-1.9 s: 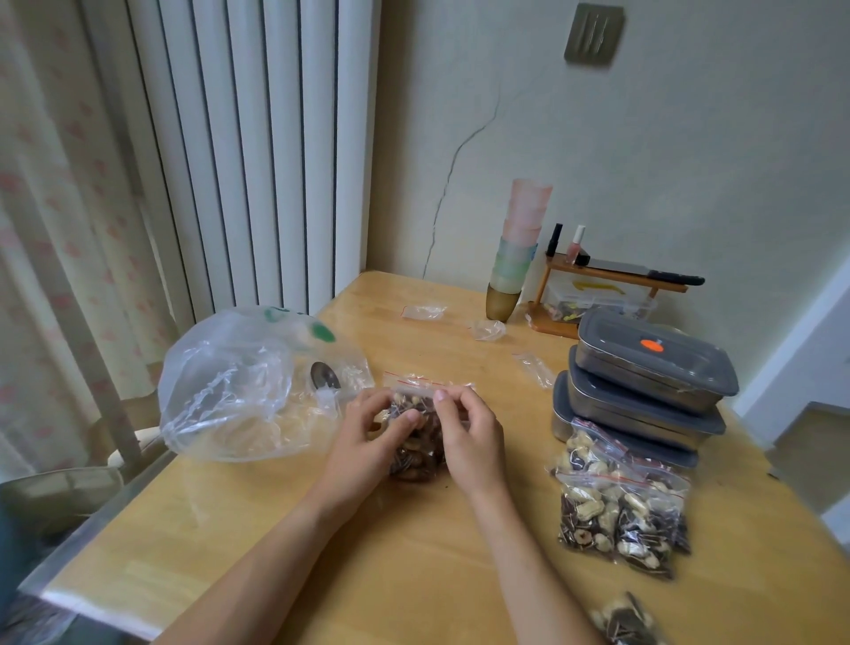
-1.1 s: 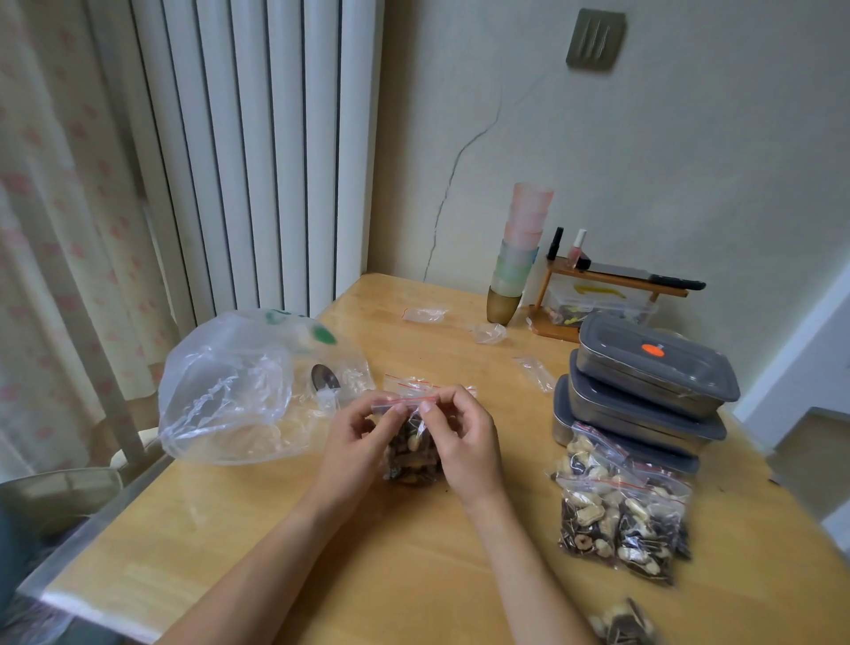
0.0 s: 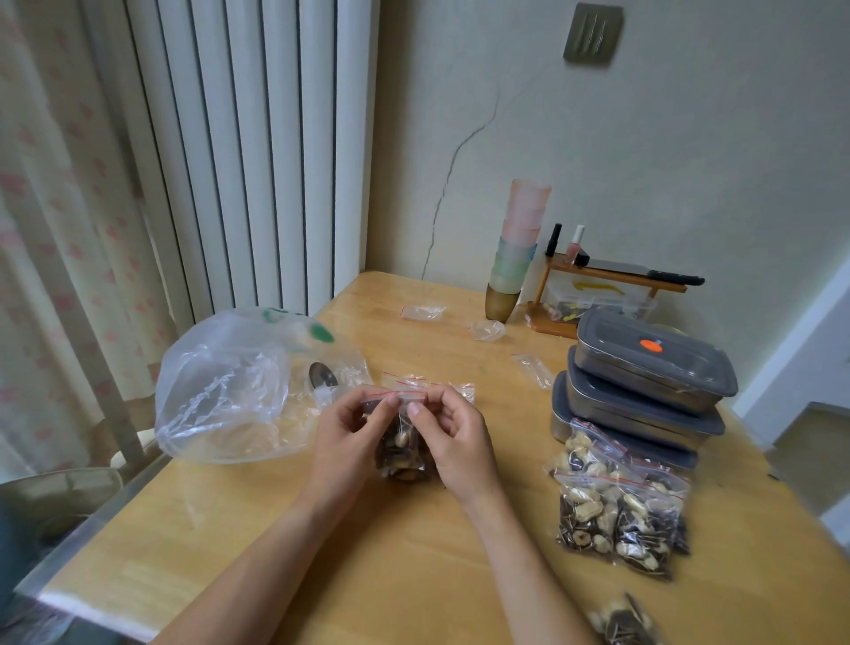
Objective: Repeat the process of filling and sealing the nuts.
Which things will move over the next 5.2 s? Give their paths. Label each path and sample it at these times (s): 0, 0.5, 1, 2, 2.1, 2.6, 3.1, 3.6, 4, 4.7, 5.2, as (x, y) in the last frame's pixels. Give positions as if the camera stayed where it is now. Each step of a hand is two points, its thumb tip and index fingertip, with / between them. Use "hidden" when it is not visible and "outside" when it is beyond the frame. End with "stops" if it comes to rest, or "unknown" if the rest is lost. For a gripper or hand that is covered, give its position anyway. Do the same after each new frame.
left hand: (396, 399)/(404, 402) (400, 400)/(405, 406) (406, 403)/(410, 412) (407, 405)/(406, 420) (410, 406)/(411, 417) (405, 410)/(405, 424) stops
right hand: (413, 403)/(410, 406) (421, 402)/(421, 409) (420, 402)/(419, 409) (421, 406)/(424, 418) (420, 406)/(422, 417) (416, 411)/(416, 420) (419, 409)/(419, 420) (419, 408)/(419, 419) (417, 407)/(416, 418) stops

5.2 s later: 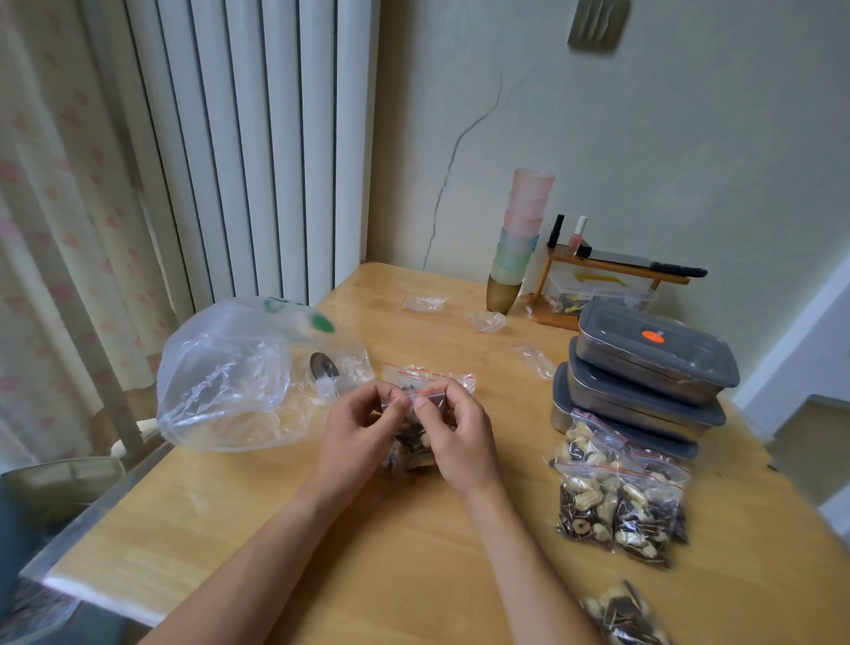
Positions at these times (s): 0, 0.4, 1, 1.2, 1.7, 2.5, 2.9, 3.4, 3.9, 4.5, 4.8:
small zip bag of nuts and seeds: (410, 439) (410, 440) (408, 442) (408, 441) (411, 439) (412, 437) (416, 436) (428, 443) (436, 450) (451, 473) (451, 473)
small zip bag of nuts and seeds: (586, 503) (586, 503) (586, 503) (586, 503) (586, 503) (586, 503) (586, 503) (586, 503) (586, 503) (586, 503) (579, 519)
left hand: (407, 398)/(405, 414) (409, 400)/(406, 412) (405, 401)/(404, 413) (407, 401)/(406, 413) (404, 397)/(405, 411) (405, 398)/(406, 409) (407, 396)/(404, 406) (418, 406)/(413, 415) (426, 443)/(429, 425) (424, 438)/(427, 432) (429, 443)/(428, 432)
right hand: (418, 396)/(416, 401) (419, 401)/(416, 404) (420, 402)/(419, 408) (422, 403)/(421, 409) (429, 400)/(427, 405) (423, 400)/(421, 404) (431, 394)/(428, 400) (442, 402)/(445, 416) (458, 421)/(455, 423) (554, 449)/(556, 459) (565, 464)/(563, 478)

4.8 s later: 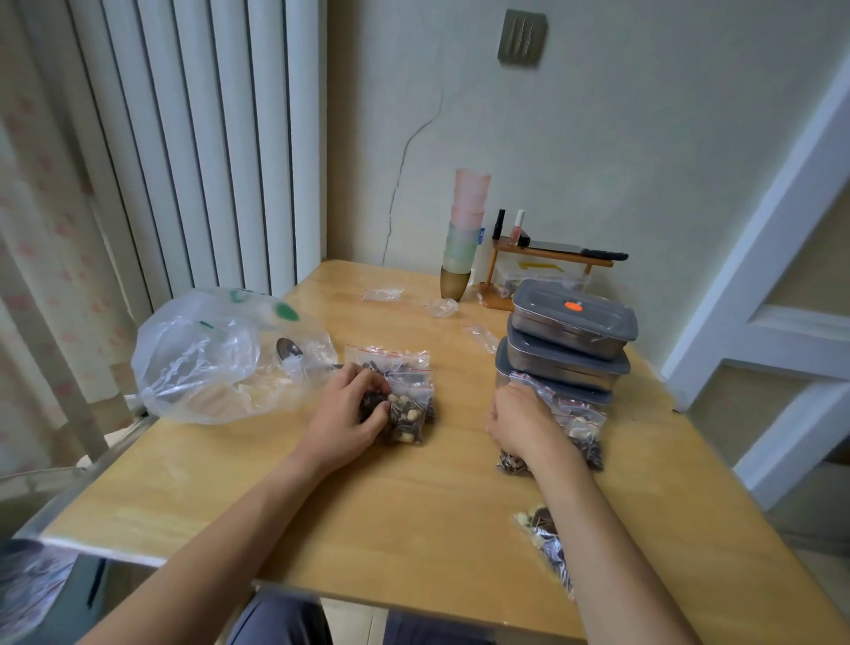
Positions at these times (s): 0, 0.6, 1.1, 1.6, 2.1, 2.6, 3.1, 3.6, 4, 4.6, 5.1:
small zip bag of nuts and seeds: (514, 455) (470, 410) (369, 402) (367, 396) (373, 401) stops
left hand: (386, 404)/(386, 396) (383, 393)/(386, 393) (369, 370)/(369, 380) (369, 364)/(376, 365) (369, 367)/(373, 369) (372, 369)/(371, 372) (368, 367)/(370, 375) (373, 367)/(371, 377) stops
right hand: (504, 415)/(501, 425) (475, 376)/(462, 384) (379, 368)/(377, 357) (378, 365)/(377, 371) (383, 364)/(385, 368) (386, 366)/(386, 373) (379, 368)/(381, 375) (384, 370)/(380, 376) (380, 367)/(377, 375) (385, 367)/(386, 372) (382, 369)/(378, 375)

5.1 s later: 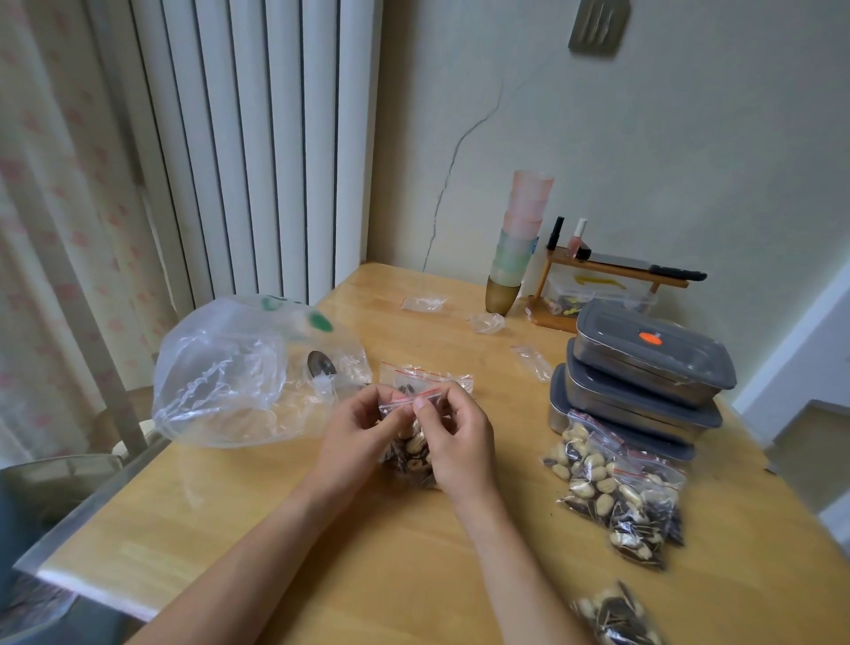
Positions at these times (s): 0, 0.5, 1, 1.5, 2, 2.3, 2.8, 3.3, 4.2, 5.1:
small zip bag of nuts and seeds: (412, 446) (407, 445) (410, 447) (411, 447) (412, 448) (411, 447) (413, 447) (412, 449) (411, 463) (403, 471)
small zip bag of nuts and seeds: (587, 465) (587, 465) (587, 465) (587, 465) (587, 465) (587, 465) (587, 465) (587, 465) (587, 465) (559, 458)
left hand: (415, 403)/(409, 414) (405, 397)/(402, 410) (411, 400)/(407, 411) (406, 400)/(401, 414) (417, 400)/(411, 412) (404, 401)/(405, 411) (407, 402)/(408, 407) (406, 405)/(405, 412) (405, 414)/(406, 423) (388, 405)/(397, 410)
right hand: (421, 400)/(417, 409) (421, 400)/(415, 407) (424, 401)/(422, 412) (426, 400)/(426, 411) (421, 402)/(421, 408) (417, 402)/(420, 406) (423, 403)/(426, 410) (418, 408)/(420, 418) (475, 407)/(467, 407) (546, 446)/(561, 439)

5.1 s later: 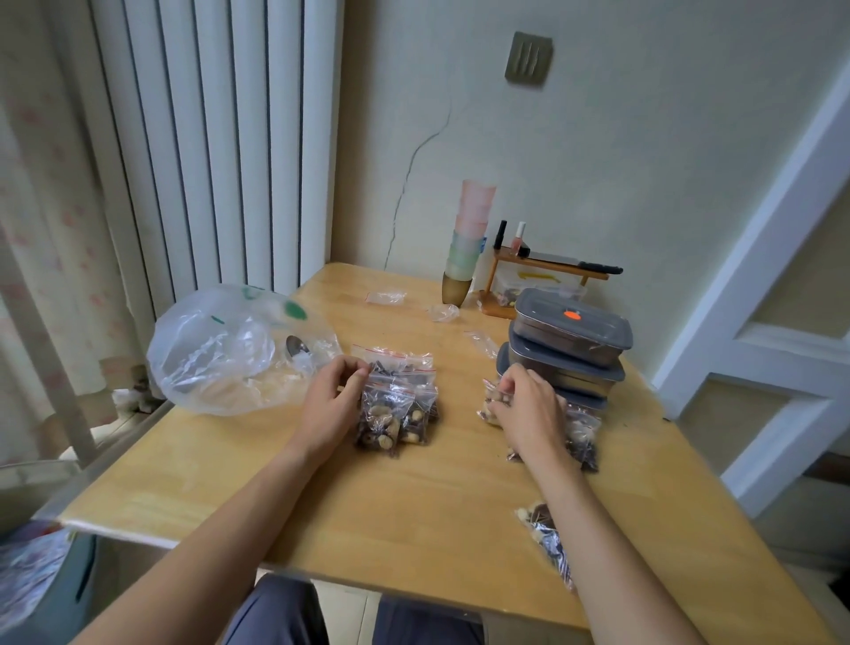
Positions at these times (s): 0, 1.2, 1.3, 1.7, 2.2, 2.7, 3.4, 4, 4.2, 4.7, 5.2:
small zip bag of nuts and seeds: (502, 408) (358, 370) (357, 372) (359, 374) (359, 374) (360, 377) stops
left hand: (363, 372)/(370, 376) (355, 349)/(362, 354) (355, 352)/(357, 361) (354, 355)/(355, 355) (359, 354)/(358, 357) (360, 357)/(365, 364) (362, 356)/(368, 361) (363, 358)/(366, 364) stops
right hand: (493, 403)/(504, 394) (364, 353)/(366, 355) (364, 356)/(365, 350) (370, 359)/(379, 358) (370, 358)/(370, 364) (375, 356)/(373, 362) (371, 358)/(368, 364) stops

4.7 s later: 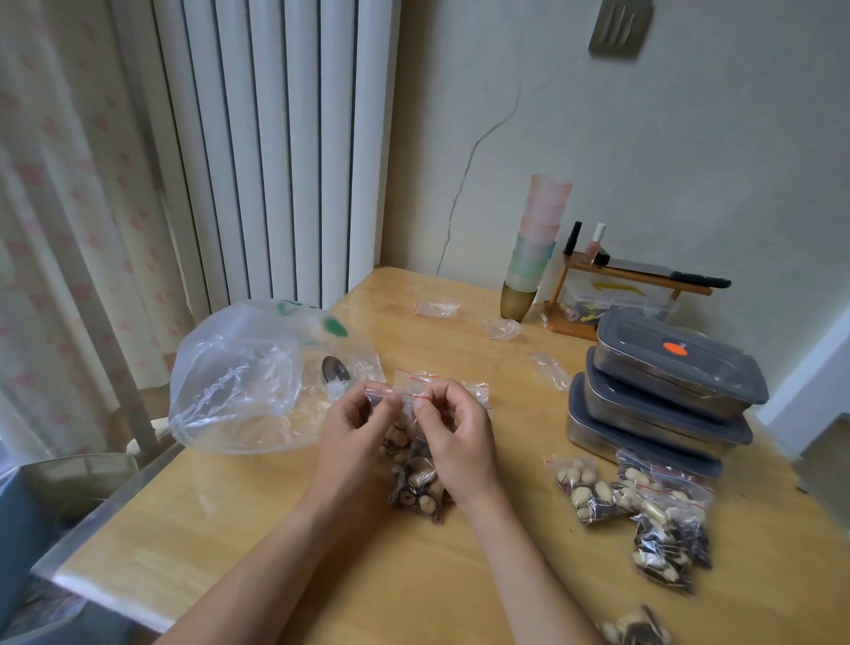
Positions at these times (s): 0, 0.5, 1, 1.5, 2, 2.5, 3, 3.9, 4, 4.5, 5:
small zip bag of nuts and seeds: (401, 434) (404, 438) (409, 435) (403, 436) (406, 439) (401, 436) (400, 435) (406, 432) (404, 432) (405, 429) (422, 436)
left hand: (400, 400)/(402, 409) (404, 400)/(408, 410) (410, 402)/(410, 410) (404, 402)/(400, 414) (419, 402)/(412, 416) (407, 403)/(397, 414) (395, 392)/(396, 403) (398, 393)/(400, 401) (401, 393)/(404, 406) (397, 392)/(395, 410) (405, 396)/(400, 421)

